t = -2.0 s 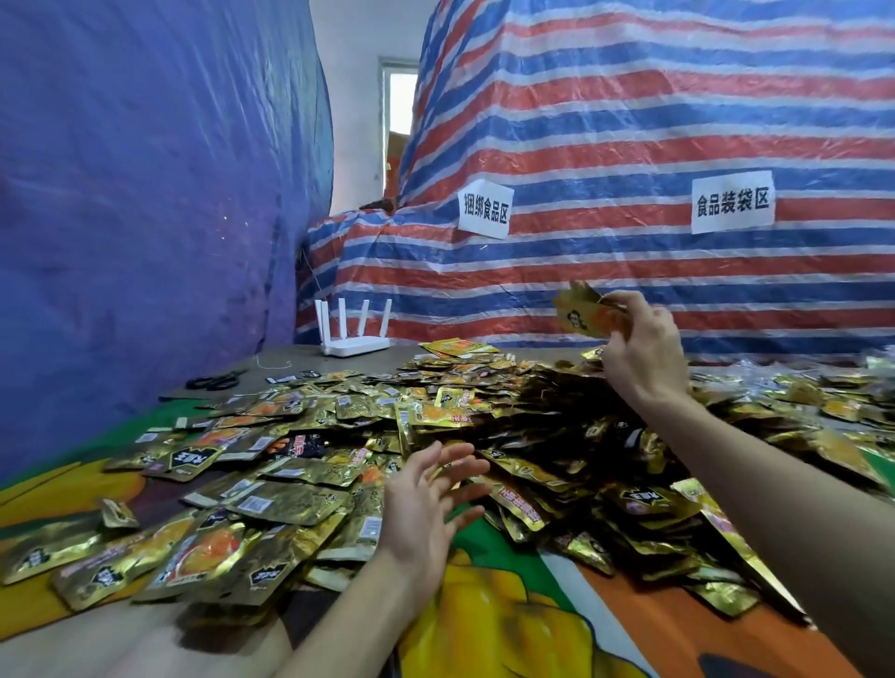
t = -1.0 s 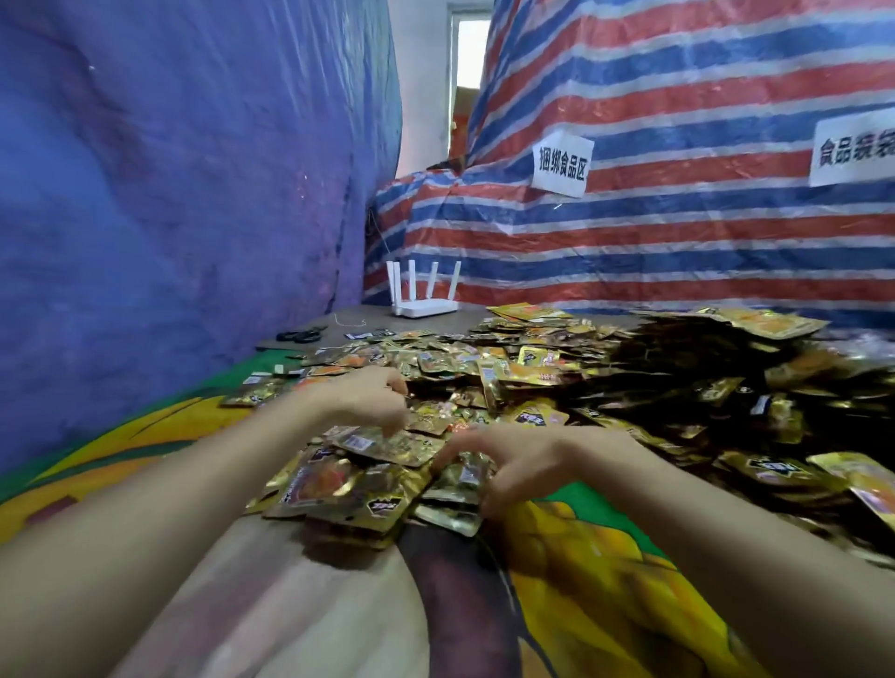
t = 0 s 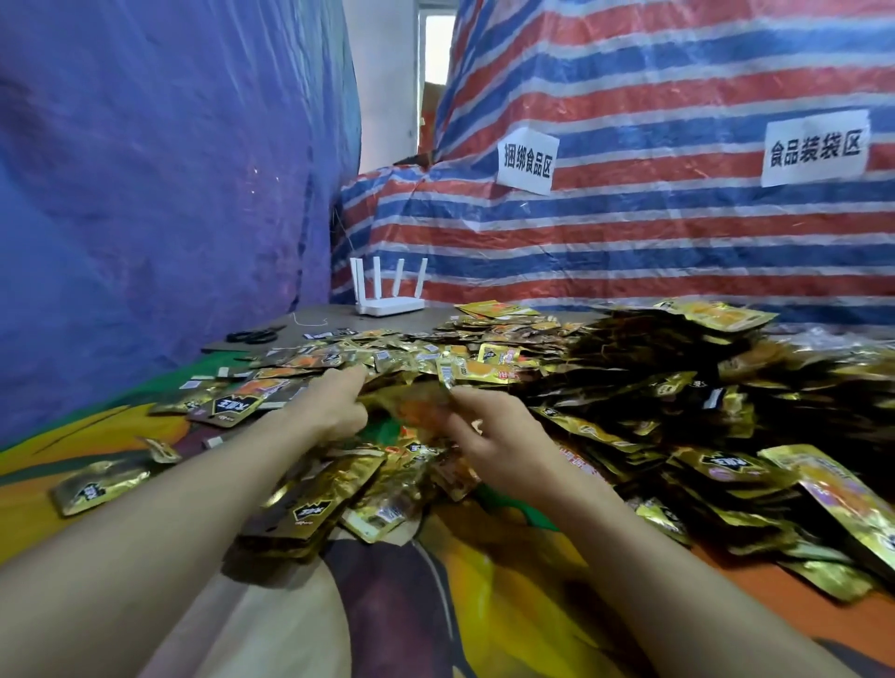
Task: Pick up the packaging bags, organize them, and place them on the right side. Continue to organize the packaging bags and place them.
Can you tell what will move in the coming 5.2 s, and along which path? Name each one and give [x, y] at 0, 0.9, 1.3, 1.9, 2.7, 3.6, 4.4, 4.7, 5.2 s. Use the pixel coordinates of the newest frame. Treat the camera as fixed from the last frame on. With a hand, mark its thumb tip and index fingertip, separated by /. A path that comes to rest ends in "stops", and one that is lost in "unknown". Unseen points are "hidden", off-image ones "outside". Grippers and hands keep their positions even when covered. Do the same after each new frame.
bundle of gold snack packets: [413, 405] [442, 382] [452, 407] [459, 411] [507, 449] [515, 451] [481, 457] [477, 463] [464, 451]
thin yellow rubber band: hidden hidden hidden hidden hidden outside [511, 424] [524, 423] [532, 388]
left hand: [356, 406]/[365, 393] [468, 417]/[457, 360] [505, 440]/[441, 360] [500, 420]/[470, 340] [549, 473]/[537, 374] [551, 472]/[555, 377] [506, 458]/[517, 418] [501, 460]/[525, 406] [478, 441]/[491, 395]
right hand: [439, 412]/[427, 415] [466, 367]/[456, 361] [469, 347]/[454, 384] [470, 341]/[461, 402] [821, 453]/[798, 431] outside [517, 429]/[519, 422] [525, 430]/[517, 434] [556, 401]/[540, 362]

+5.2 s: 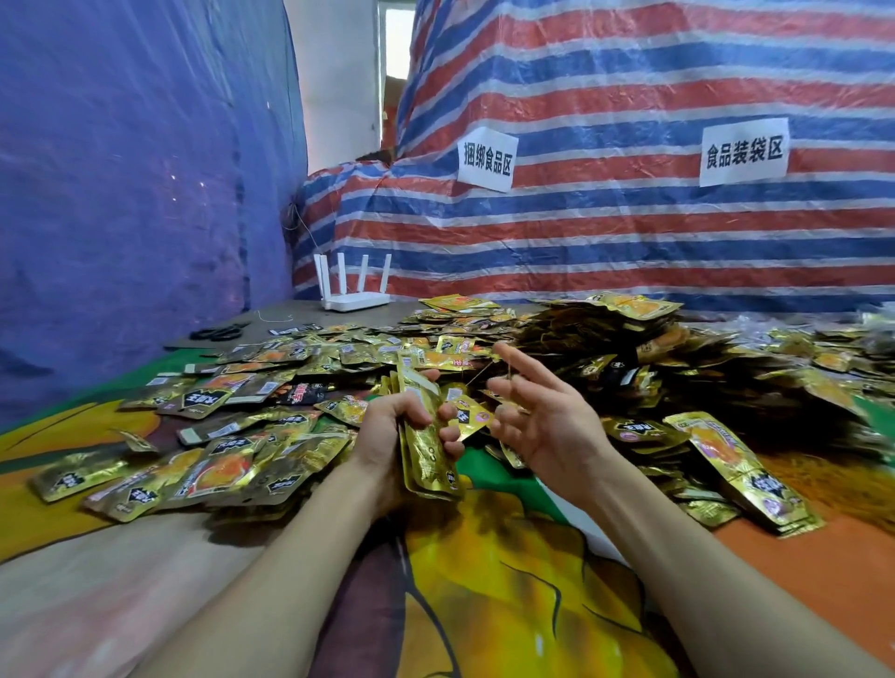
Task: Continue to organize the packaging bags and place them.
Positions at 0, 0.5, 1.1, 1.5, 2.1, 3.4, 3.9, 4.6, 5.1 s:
bundle of gold snack packets: [424, 433] [395, 409] [440, 424] [436, 423] [451, 430] [448, 379] [484, 385] stops
bundle of gold snack packets: hidden hidden hidden hidden hidden hidden hidden [331, 349] [383, 327]
thin yellow rubber band: [480, 373] [433, 426] [435, 416] [447, 429] hidden hidden hidden hidden hidden
left hand: [433, 421]/[446, 381] [396, 370]/[353, 374] [427, 368]/[436, 396] [428, 371]/[420, 392] [447, 368]/[445, 386] [406, 345]/[408, 339] [319, 411]/[276, 352] [286, 400]/[287, 387] [269, 348]/[262, 333]
right hand: [500, 384]/[487, 351] [417, 458]/[426, 392] [419, 447]/[440, 370] [442, 406]/[454, 409] [431, 447]/[457, 415] [440, 386]/[452, 355] [370, 374]/[355, 333] [354, 350]/[351, 356] [387, 314]/[384, 324]

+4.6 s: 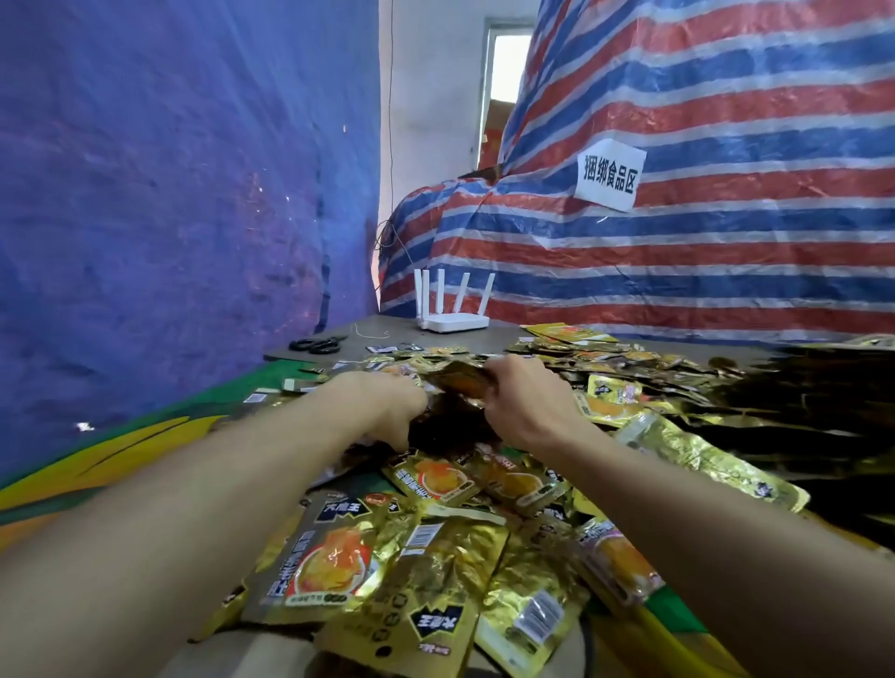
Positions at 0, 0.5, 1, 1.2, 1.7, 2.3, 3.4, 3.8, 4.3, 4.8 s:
bundle of gold snack packets: [459, 380] [546, 358] [672, 404] [713, 437] [669, 483] [647, 511] [733, 547] [883, 590] [872, 639] outside
left hand: [397, 440]/[398, 421] [389, 372]/[381, 351] [600, 409]/[584, 400] [679, 463]/[668, 447] [741, 512]/[678, 423] [722, 509]/[651, 390] [866, 584]/[734, 383] outside outside outside
right hand: [492, 385]/[486, 392] [564, 341]/[563, 355] [699, 385]/[706, 405] [726, 431]/[717, 440] [682, 449]/[639, 449] [693, 483]/[658, 508] [716, 474]/[739, 515] [892, 532]/[875, 537] outside outside

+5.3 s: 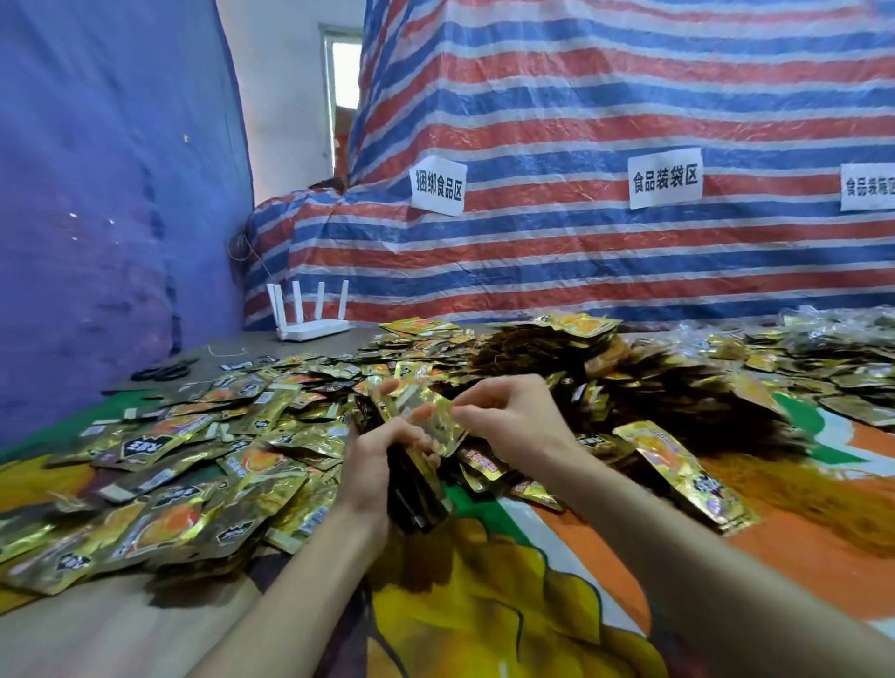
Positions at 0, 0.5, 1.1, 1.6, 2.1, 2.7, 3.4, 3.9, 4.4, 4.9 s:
bundle of gold snack packets: [403, 464] [386, 467] [376, 469] [351, 459] [350, 461] [322, 435] [372, 442] [381, 451] [367, 436] [364, 435]
thin yellow rubber band: [453, 412] [416, 430] [425, 401] [375, 442] [386, 430] [353, 461] [382, 447] [355, 448] hidden hidden
left hand: [429, 434]/[420, 389] [410, 445]/[426, 424] [396, 445]/[413, 406] [366, 429]/[348, 393] [367, 430]/[352, 394] [311, 392]/[284, 398] [365, 387]/[379, 405] [365, 413]/[397, 438] [351, 432]/[394, 421] [372, 397]/[355, 376]
right hand: [448, 411]/[444, 412] [424, 429]/[422, 438] [437, 411]/[421, 375] [373, 460]/[373, 418] [397, 432]/[395, 387] [334, 499]/[358, 397] [344, 492]/[359, 401] [346, 478]/[379, 431] [370, 444]/[373, 438] [348, 498]/[364, 437]

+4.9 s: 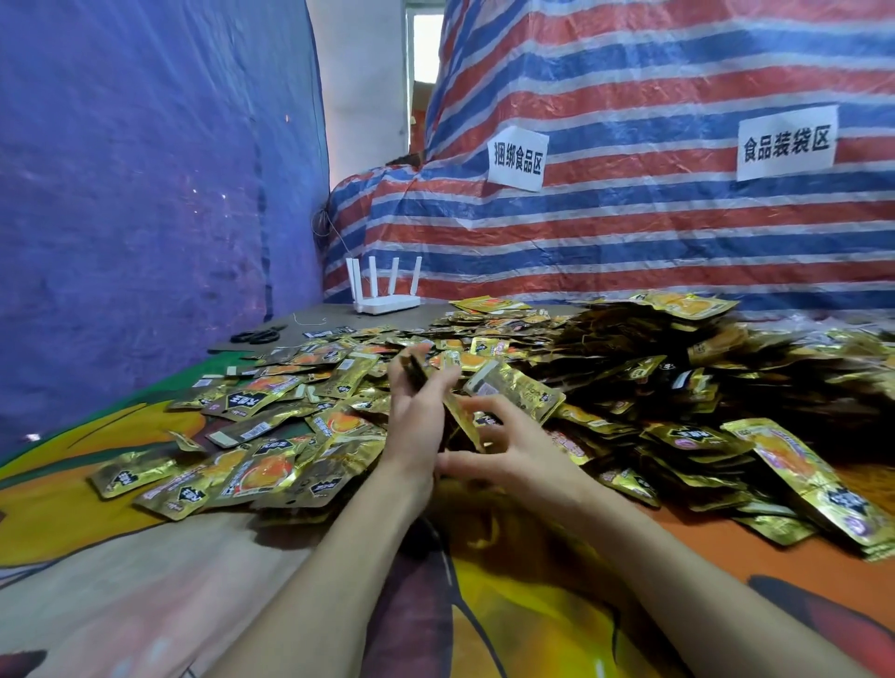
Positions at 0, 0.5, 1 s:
bundle of gold snack packets: [447, 405] [483, 415] [461, 425]
left hand: [457, 368]/[439, 346] [513, 401]/[485, 398] [482, 407]/[454, 421]
right hand: [434, 465]/[446, 408] [460, 465]/[476, 419] [454, 473]/[484, 389]

